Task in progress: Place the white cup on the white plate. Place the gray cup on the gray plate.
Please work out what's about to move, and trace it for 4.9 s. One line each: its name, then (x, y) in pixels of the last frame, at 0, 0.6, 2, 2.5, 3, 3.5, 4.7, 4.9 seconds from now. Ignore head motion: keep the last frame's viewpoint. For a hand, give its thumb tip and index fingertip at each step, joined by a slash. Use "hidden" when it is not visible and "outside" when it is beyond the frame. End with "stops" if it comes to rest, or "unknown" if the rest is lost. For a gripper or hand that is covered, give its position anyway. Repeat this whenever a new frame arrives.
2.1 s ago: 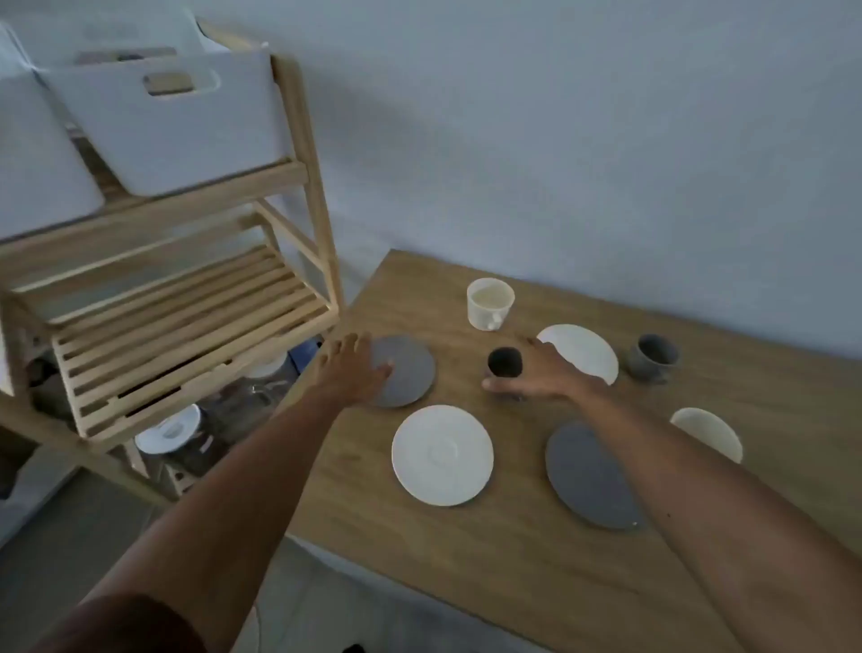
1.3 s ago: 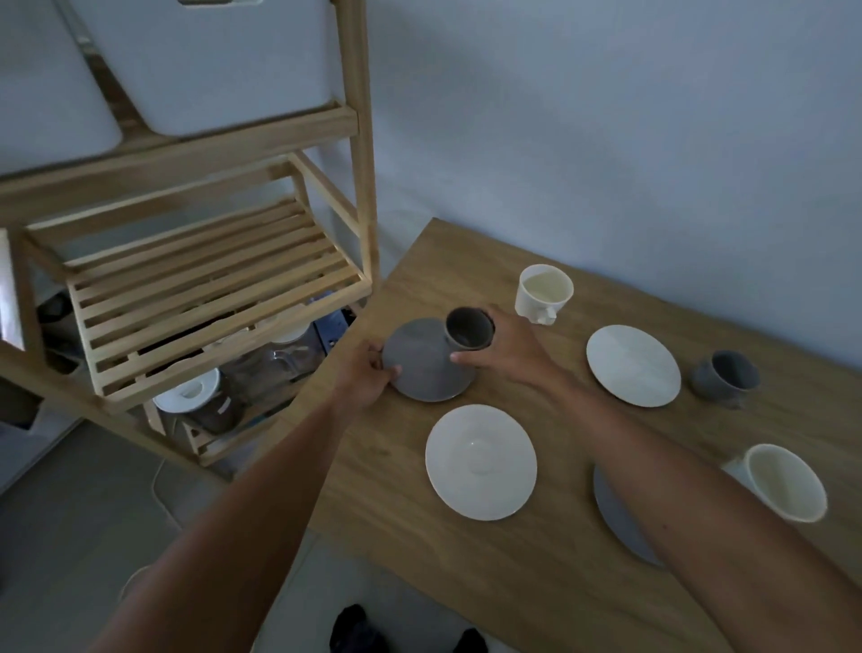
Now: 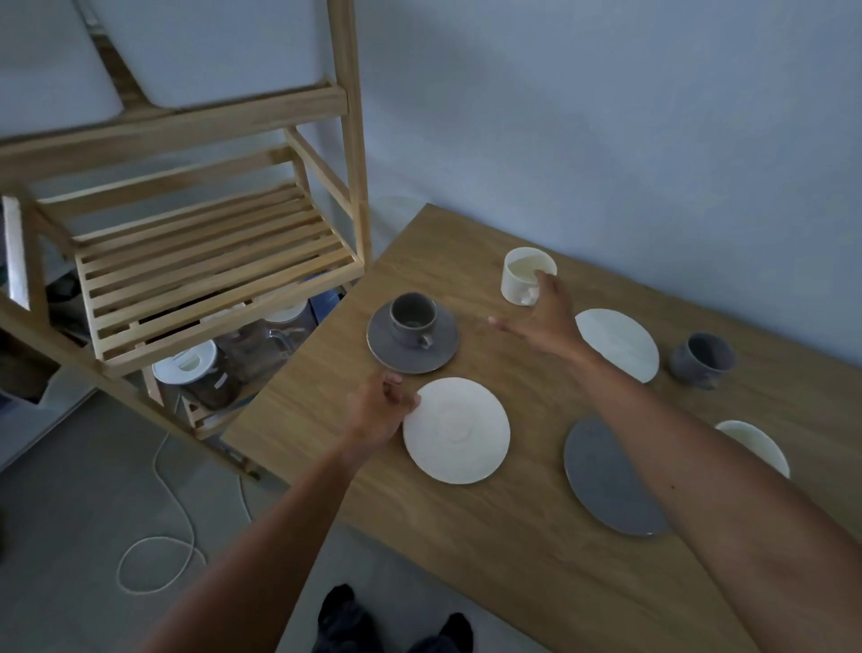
large white cup: (527, 276) (532, 283) (464, 415) (465, 408) stops
large gray cup: (702, 359) (702, 359) (702, 359) (702, 359) (702, 359) (719, 352) (642, 462) (640, 463)
left hand: (417, 396)/(399, 383) (424, 412)/(416, 409) (413, 390)/(400, 388) (575, 371)/(558, 356) (614, 421)/(601, 415) (605, 424)/(598, 417) (601, 425)/(592, 416) (608, 416)/(593, 411)
right hand: (489, 319)/(537, 274) (515, 295)/(549, 272) (464, 445)/(506, 364) (630, 374)/(685, 325) (692, 367)/(742, 340) (702, 369)/(727, 343) (627, 489)/(653, 441) (649, 474)/(691, 418)

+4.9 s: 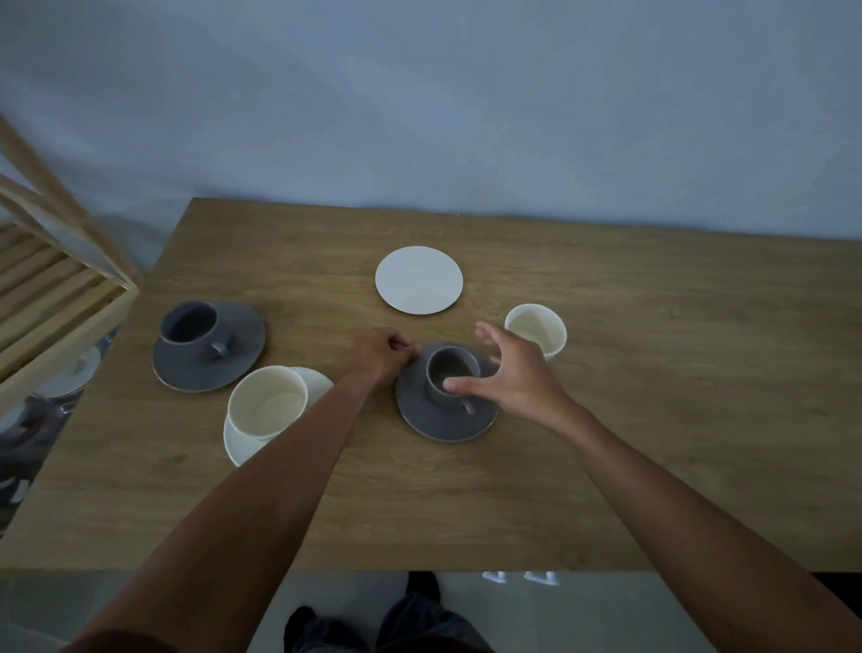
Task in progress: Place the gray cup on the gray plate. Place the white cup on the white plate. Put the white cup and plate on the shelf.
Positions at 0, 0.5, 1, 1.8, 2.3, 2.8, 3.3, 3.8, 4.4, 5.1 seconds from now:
small white cup: (535, 333) (529, 335) (491, 286) (415, 258) (419, 262) (418, 261) (375, 212) (181, 189) outside outside
small white saucer: (419, 280) (419, 280) (419, 280) (419, 280) (419, 280) (421, 281) (380, 239) (196, 221) (0, 302) outside
left hand: (421, 346)/(411, 347) (408, 308)/(385, 301) (397, 293)/(380, 291) (394, 294)/(380, 293) (389, 283)/(370, 270) (395, 280)/(383, 265) (347, 244)/(336, 221) (147, 232)/(137, 212) outside outside
right hand: (444, 386)/(477, 320) (504, 355)/(542, 307) (474, 307)/(500, 254) (402, 281)/(420, 233) (458, 266)/(464, 246) (447, 285)/(454, 258) (411, 242)/(418, 212) (234, 218)/(245, 181) (38, 286)/(44, 248) (8, 270)/(8, 253)

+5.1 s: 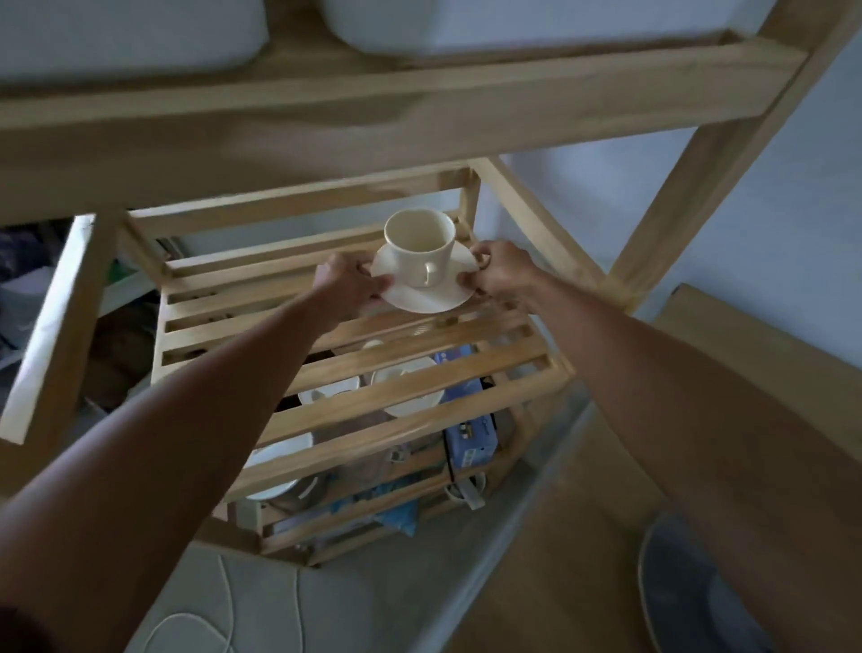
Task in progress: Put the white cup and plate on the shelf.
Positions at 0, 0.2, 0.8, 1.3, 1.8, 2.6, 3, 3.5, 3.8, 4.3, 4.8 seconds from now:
large white cup: outside outside outside outside outside outside outside outside outside outside (367, 345)
large white saucer: outside outside outside outside outside outside outside outside outside outside (375, 390)
small white cup: (419, 245) (420, 231) stops
small white saucer: (424, 275) (424, 258) (423, 251) stops
left hand: (394, 283)/(384, 262) (396, 261)/(388, 245) (393, 249)/(370, 236) (391, 316)/(359, 254) (574, 573)/(490, 416) outside outside outside outside outside (295, 421)/(278, 335)
right hand: (459, 280)/(463, 260) (454, 261)/(463, 243) (454, 249)/(466, 238) (462, 319)/(489, 261) (798, 531)/(782, 363) outside outside outside outside outside (440, 402)/(434, 308)

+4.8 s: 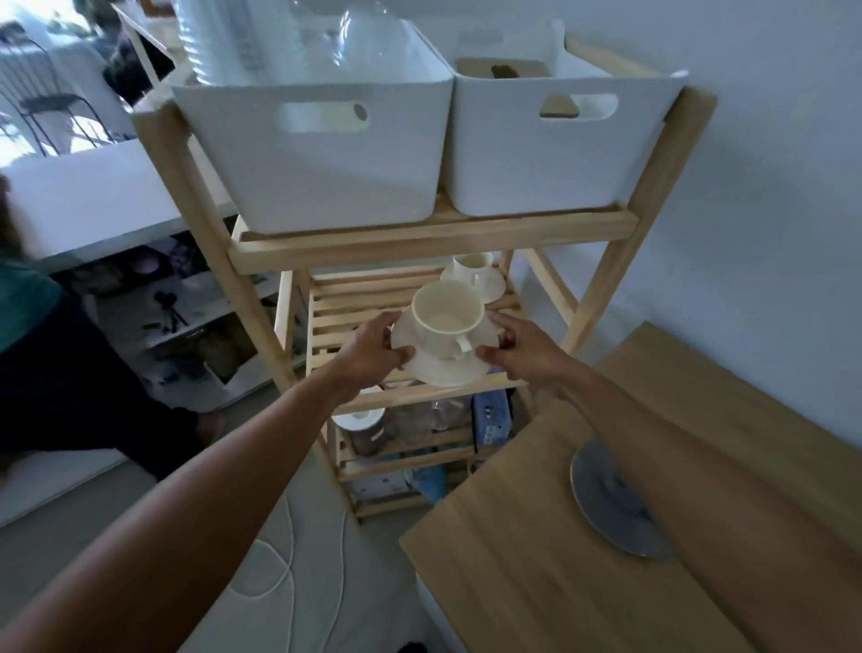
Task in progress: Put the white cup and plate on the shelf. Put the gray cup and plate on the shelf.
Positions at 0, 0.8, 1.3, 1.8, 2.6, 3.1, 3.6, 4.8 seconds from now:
small gray cup: (637, 479) (637, 479) (637, 479) (637, 479) (637, 479) (637, 479) (633, 477) (502, 336)
small gray saucer: (620, 501) (620, 501) (620, 501) (620, 501) (620, 501) (620, 501) (626, 495) (499, 351)
large white cup: (447, 319) (386, 287) (375, 278) stops
large white saucer: (446, 343) (388, 304) (378, 294) stops
left hand: (412, 350)/(405, 314) (368, 311)/(357, 295) (359, 301)/(346, 290) (362, 309)/(337, 289) (500, 386)/(475, 328) (597, 455)/(579, 395) (591, 485)/(588, 444) (469, 346)/(473, 332)
right hand: (475, 347)/(477, 309) (408, 307)/(410, 286) (397, 297)/(405, 281) (404, 310)/(413, 281) (566, 398)/(585, 336) (702, 498)/(726, 442) (667, 522)/(670, 478) (527, 359)/(526, 336)

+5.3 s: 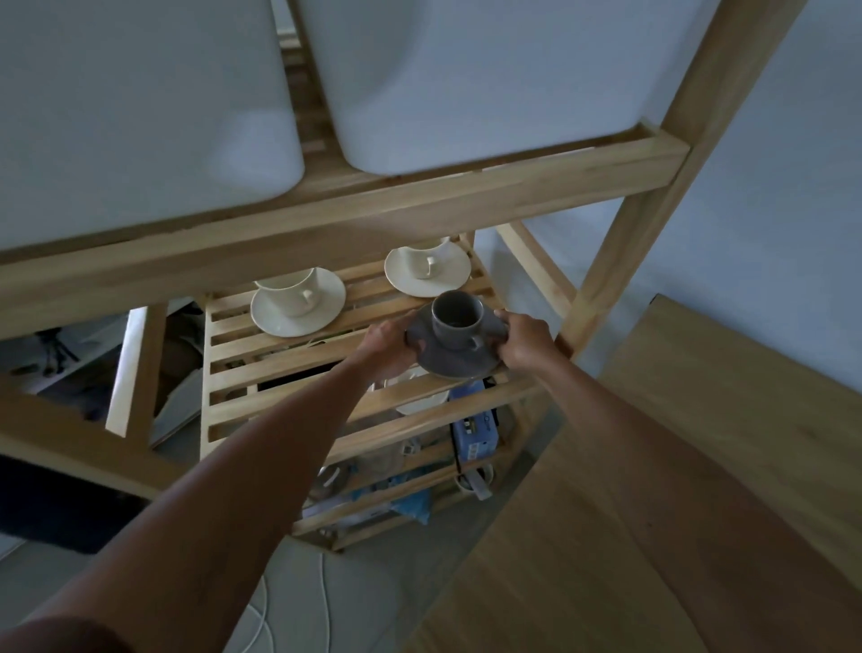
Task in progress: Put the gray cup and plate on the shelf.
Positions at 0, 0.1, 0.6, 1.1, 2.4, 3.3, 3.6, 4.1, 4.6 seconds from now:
large gray cup: hidden hidden hidden hidden outside outside (698, 482) (358, 383) (305, 369)
large gray saucer: hidden hidden hidden hidden hidden outside outside (339, 445) (291, 396)
left hand: (419, 342)/(425, 315) (418, 341)/(425, 311) (422, 361)/(409, 321) (545, 477)/(513, 393) outside outside (636, 535)/(606, 438) (315, 439)/(314, 379) (270, 415)/(268, 373)
right hand: (492, 340)/(490, 313) (492, 341)/(490, 314) (486, 359)/(502, 319) (636, 503)/(656, 406) outside outside (758, 563)/(744, 475) (409, 414)/(415, 344) (345, 389)/(329, 356)

